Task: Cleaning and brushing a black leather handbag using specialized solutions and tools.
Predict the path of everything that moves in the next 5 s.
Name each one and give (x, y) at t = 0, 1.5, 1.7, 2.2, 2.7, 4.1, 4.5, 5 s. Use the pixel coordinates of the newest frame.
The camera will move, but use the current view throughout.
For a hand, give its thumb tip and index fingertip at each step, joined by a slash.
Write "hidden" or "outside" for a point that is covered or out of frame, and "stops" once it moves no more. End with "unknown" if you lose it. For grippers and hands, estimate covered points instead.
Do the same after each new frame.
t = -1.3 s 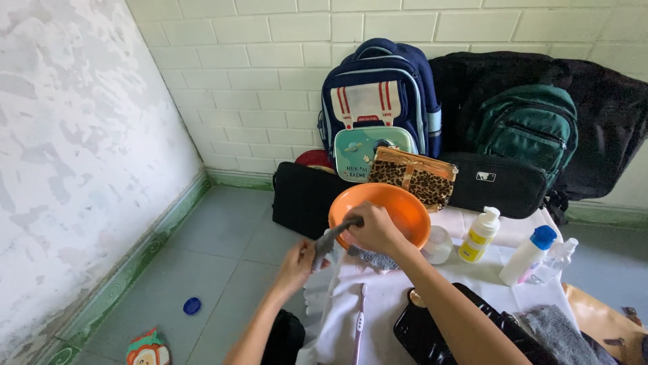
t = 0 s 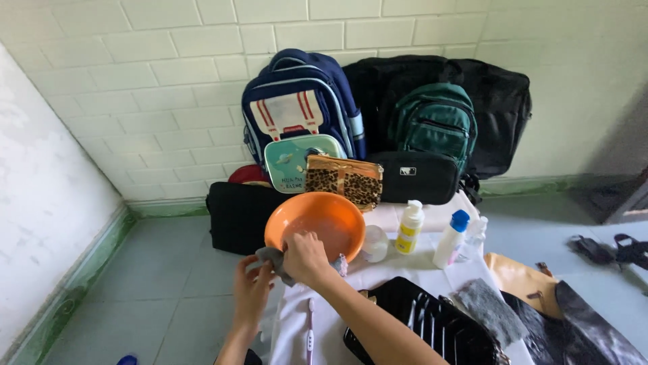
small grey cloth: (271, 260) (276, 253) (279, 260) (281, 254) (285, 255) (293, 275) stops
yellow-label foam pump bottle: (409, 228) (409, 218) (417, 237) (522, 317) outside outside outside outside
black quilted leather handbag: (420, 330) (420, 330) (420, 330) (420, 330) (420, 330) (420, 330) (432, 359) (432, 355)
left hand: (266, 266)/(260, 258) (279, 249)/(267, 232) (282, 253)/(279, 235) (283, 252)/(272, 230) (283, 241)/(280, 232) unknown
right hand: (290, 252)/(288, 252) (396, 230)/(417, 214) (397, 244)/(424, 222) (499, 323)/(530, 294) outside/(547, 326) outside/(505, 322) outside/(492, 333) outside/(488, 340)

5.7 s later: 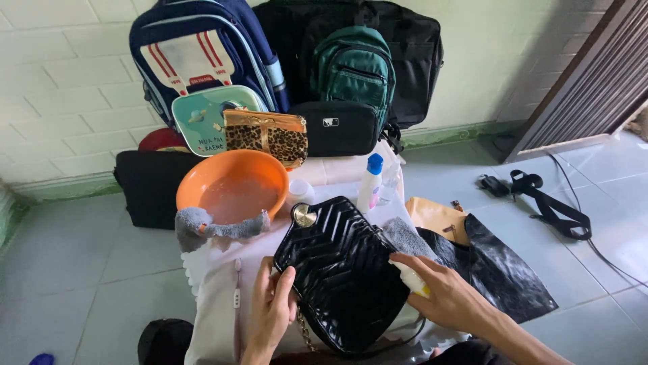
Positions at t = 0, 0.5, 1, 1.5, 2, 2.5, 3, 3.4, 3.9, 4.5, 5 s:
yellow-label foam pump bottle: (416, 284) (410, 281) (412, 282) (430, 287) (456, 265) (408, 287) (415, 289) (410, 289) (410, 286) (418, 286) (426, 307)
left hand: (291, 273)/(292, 257) (282, 272)/(286, 271) (283, 276)/(287, 273) (281, 277)/(286, 273) (280, 278)/(285, 271) (275, 281)/(280, 270) (278, 282)/(282, 274) (279, 282)/(282, 273) stops
right hand: (418, 298)/(390, 256) (412, 294)/(385, 253) (415, 294)/(387, 260) (416, 291)/(410, 228) (434, 269)/(462, 222) (404, 294)/(387, 260) (414, 299)/(383, 255) (409, 301)/(379, 258) (407, 297)/(385, 265) (401, 293)/(405, 239) (416, 312)/(434, 261)

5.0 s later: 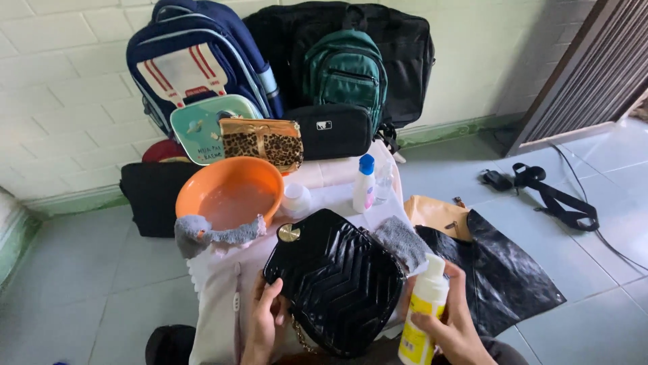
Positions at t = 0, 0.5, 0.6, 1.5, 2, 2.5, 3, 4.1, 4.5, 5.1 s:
yellow-label foam pump bottle: (424, 312) (427, 323) (470, 311) (407, 299) (404, 295) (395, 296) (395, 295) (371, 323) (364, 282) (352, 268)
right hand: (414, 318)/(431, 266) (427, 324)/(431, 293) (479, 296)/(456, 301) (400, 309)/(392, 264) (393, 305)/(386, 259) (379, 295)/(370, 251) (374, 294)/(376, 248) (351, 330)/(347, 297) (337, 280)/(327, 236) (318, 266)/(305, 228)

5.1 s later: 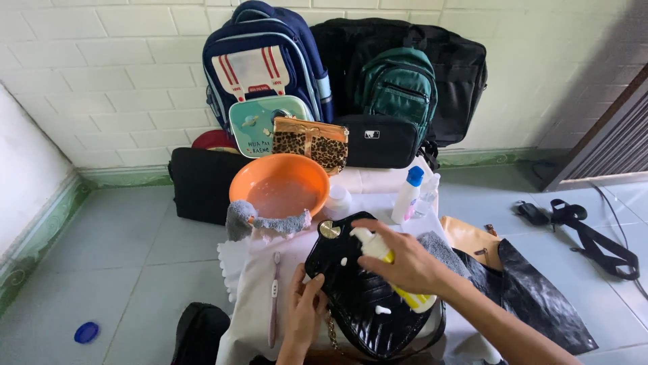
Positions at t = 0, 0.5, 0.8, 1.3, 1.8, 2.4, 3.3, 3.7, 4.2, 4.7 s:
yellow-label foam pump bottle: (395, 269) (407, 252) (400, 167) (371, 183) (373, 189) stops
pink toothbrush: (274, 293) (274, 293) (274, 293) (274, 293) (274, 287) (371, 311) (438, 325) (452, 307) (427, 308) (426, 310)
left hand: (320, 279)/(320, 271) (320, 279)/(323, 274) (318, 278)/(321, 272) (315, 278)/(319, 280) (277, 296)/(264, 299) (360, 320)/(353, 316) (315, 280)/(313, 272) (314, 280)/(311, 284) (314, 280)/(309, 280) (314, 281)/(307, 276)
right hand: (364, 261)/(354, 223) (378, 244)/(373, 212) (383, 174)/(399, 136) (358, 182)/(381, 158) (360, 231)/(369, 197) (406, 344)/(396, 339) (465, 364)/(454, 318) (462, 360)/(460, 309) (458, 348)/(439, 308) (453, 339)/(432, 308)

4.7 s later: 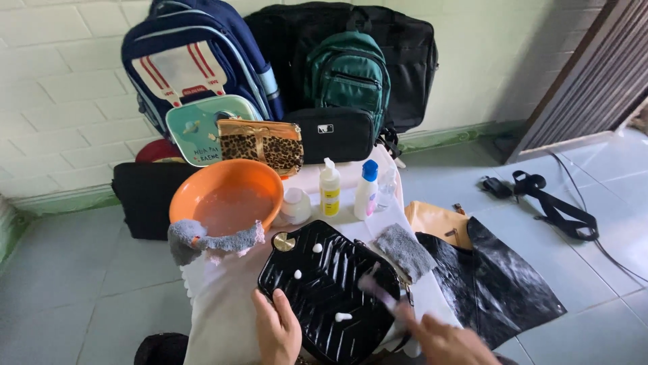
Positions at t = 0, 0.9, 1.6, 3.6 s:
pink toothbrush: (395, 306) (381, 286) (356, 301) (379, 334)
right hand: (425, 330)/(402, 302) (406, 314)/(387, 278) (387, 323)/(362, 291) (410, 354)/(394, 333)

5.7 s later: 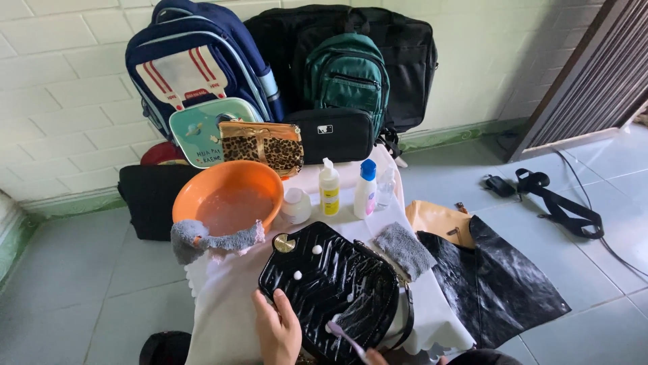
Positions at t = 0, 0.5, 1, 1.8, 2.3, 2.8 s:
pink toothbrush: hidden (384, 304) (336, 341) (333, 317) (369, 269) (351, 284)
left hand: (279, 295)/(273, 294) (279, 293)/(277, 300) (278, 294)/(274, 296) (278, 293)/(268, 291) (278, 293)/(261, 290) (278, 293)/(259, 291)

